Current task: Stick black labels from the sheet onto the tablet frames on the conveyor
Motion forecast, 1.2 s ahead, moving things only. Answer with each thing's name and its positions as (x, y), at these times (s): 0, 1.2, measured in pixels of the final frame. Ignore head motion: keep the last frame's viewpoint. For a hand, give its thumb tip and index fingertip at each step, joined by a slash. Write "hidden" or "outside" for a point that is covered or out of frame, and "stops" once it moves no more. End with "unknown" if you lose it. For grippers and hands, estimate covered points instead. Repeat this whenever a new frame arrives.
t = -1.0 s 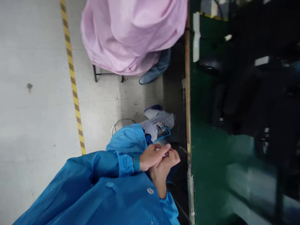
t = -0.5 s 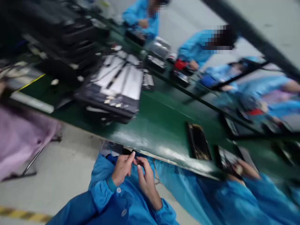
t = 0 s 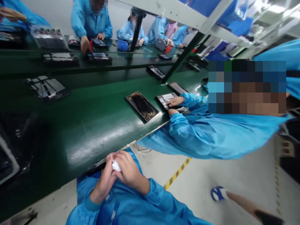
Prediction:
crumpled white paper: (116, 166) (60, 126)
left hand: (112, 155)/(116, 155) outside
right hand: (109, 176)/(107, 160) (56, 132)/(56, 122)

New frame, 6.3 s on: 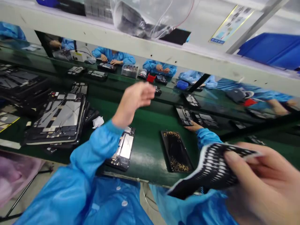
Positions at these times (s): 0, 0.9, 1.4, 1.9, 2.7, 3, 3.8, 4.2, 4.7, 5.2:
sheet of black labels: (216, 167) (131, 163) (134, 162) (135, 154) (108, 153) (110, 154) (114, 146) (104, 154) (105, 152) (109, 141)
black tablet frame with silver plate: (122, 148) (128, 137) (127, 135) (130, 131) (130, 131) (130, 131) (130, 131) (136, 136) (140, 137) (140, 137)
left hand: (143, 84)/(150, 92) (117, 162)/(119, 141) (124, 171)/(127, 153) (136, 151)/(135, 152) (103, 141)/(98, 136) (106, 145)/(96, 135) (114, 146)/(113, 151) (103, 146)/(101, 137) (112, 145)/(110, 132) (102, 154)/(104, 139)
right hand: (207, 148)/(209, 143) (143, 144)/(145, 149) (141, 137)/(143, 141) (141, 129)/(141, 133) (114, 162)/(114, 166) (122, 162)/(120, 166) (133, 129)/(130, 123) (127, 143)/(127, 133) (128, 143)/(126, 138) (110, 150)/(110, 141)

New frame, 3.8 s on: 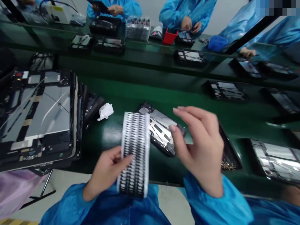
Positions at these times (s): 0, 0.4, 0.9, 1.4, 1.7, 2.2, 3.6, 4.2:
sheet of black labels: (135, 154) (119, 155) (118, 152) (122, 138) (120, 128) (120, 143) (120, 155) (121, 155)
left hand: (135, 157)/(133, 160) (115, 145)/(110, 133) (127, 143)/(122, 125) (115, 158)/(115, 139) (106, 184)/(108, 165) (124, 150)/(126, 135) (130, 160)/(126, 137) (130, 159)/(126, 139)
right hand: (170, 131)/(162, 119) (147, 139)/(145, 126) (149, 141)/(146, 134) (126, 150)/(123, 138) (124, 141)/(122, 127) (127, 162)/(122, 151) (129, 134)/(125, 134) (127, 134)/(126, 137)

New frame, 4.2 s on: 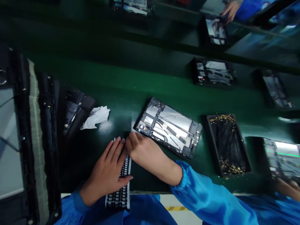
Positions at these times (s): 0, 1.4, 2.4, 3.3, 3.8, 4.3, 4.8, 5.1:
sheet of black labels: (123, 173) (127, 162) stops
small black label: hidden (161, 145) (160, 139) (160, 139) (161, 140) (161, 140) (161, 140) (157, 138)
left hand: (133, 171)/(127, 147) (159, 145)/(164, 145) (154, 141)/(161, 136) (149, 141)/(159, 137) (149, 142)/(159, 138) (149, 142)/(160, 138) (148, 142)/(159, 138) (141, 144)/(152, 137)
right hand: (129, 143)/(128, 145) (164, 150)/(160, 150) (163, 147)/(162, 144) (161, 144)/(160, 135) (163, 145)/(163, 138) (163, 143)/(162, 141) (164, 144)/(162, 141) (162, 146)/(160, 140)

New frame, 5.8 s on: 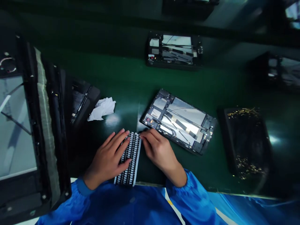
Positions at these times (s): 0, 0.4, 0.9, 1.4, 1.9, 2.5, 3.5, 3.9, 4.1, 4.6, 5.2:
sheet of black labels: (129, 158) (129, 158) (128, 160) (127, 152) stops
small black label: hidden hidden hidden (172, 158) (186, 155) (194, 147) (195, 146) (195, 146) stops
left hand: (126, 154)/(132, 138) (127, 155)/(134, 136) (126, 155)/(136, 137) (168, 156)/(170, 158) (179, 149)/(181, 155) (181, 150)/(191, 147) (178, 149)/(191, 143) (179, 148)/(193, 144) (179, 149)/(195, 146) stops
right hand: (142, 137)/(137, 137) (140, 138)/(137, 138) (144, 138)/(141, 140) (173, 159)/(168, 159) (183, 157)/(194, 149) (196, 154)/(197, 149) (198, 154)/(198, 146) (198, 154)/(198, 147) (199, 153)/(199, 145) (199, 153)/(203, 146) (199, 152)/(198, 148)

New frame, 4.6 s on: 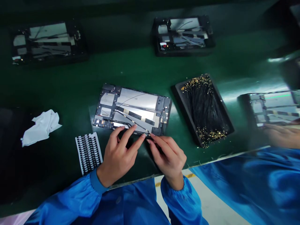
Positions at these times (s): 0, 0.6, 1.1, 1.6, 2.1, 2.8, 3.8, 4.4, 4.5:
black tablet frame with silver plate: (132, 111) (132, 111) (132, 111) (130, 116) (80, 57) (11, 58) stops
black tablet frame with silver plate: (47, 43) (47, 43) (47, 43) (47, 43) (47, 43) outside outside outside outside
left hand: (132, 142)/(144, 135) (132, 143)/(144, 136) (131, 144)/(143, 136) (103, 135)/(78, 117) (106, 133)/(94, 117) (109, 135)/(100, 115) (109, 135)/(105, 117) unknown
right hand: (152, 140)/(148, 134) (151, 139)/(147, 137) (150, 144)/(143, 139) (156, 119)/(156, 120) (92, 58)/(102, 61) (32, 63)/(37, 50) (8, 65)/(19, 59) outside outside

